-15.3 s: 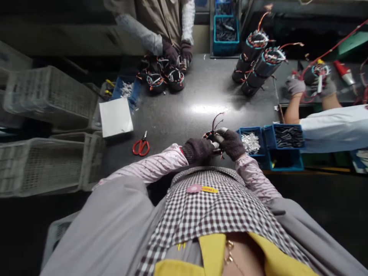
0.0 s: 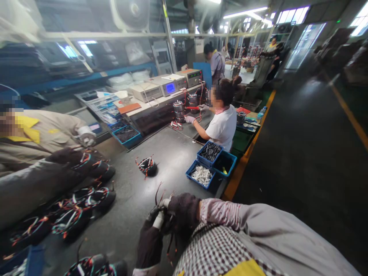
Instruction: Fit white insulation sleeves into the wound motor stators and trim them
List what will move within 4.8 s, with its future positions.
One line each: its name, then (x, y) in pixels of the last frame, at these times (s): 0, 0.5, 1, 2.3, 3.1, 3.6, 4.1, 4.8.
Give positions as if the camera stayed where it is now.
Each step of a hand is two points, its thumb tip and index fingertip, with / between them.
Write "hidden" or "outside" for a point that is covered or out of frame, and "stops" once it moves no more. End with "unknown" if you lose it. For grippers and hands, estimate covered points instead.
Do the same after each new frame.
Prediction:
wound motor stator with lead wires: (165, 219) (171, 215) (172, 216) (172, 214) (171, 214) (171, 214) (168, 212) (173, 215)

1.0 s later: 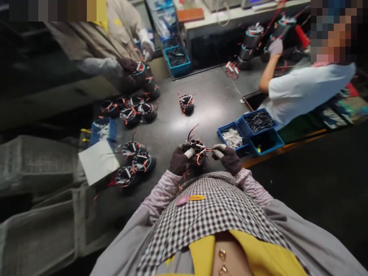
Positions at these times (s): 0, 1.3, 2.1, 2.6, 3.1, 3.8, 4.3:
left hand: (197, 148)/(192, 145) (198, 144)/(192, 144) (198, 145)/(192, 144) (200, 147)/(193, 145) (196, 144)/(191, 140) (199, 146)/(193, 144) (202, 144)/(198, 141)
right hand: (212, 150)/(210, 149) (216, 148)/(218, 147) (212, 150)/(213, 150) (207, 148)/(208, 148) (215, 149)/(215, 148) (206, 155)/(207, 155) (219, 140)/(218, 140)

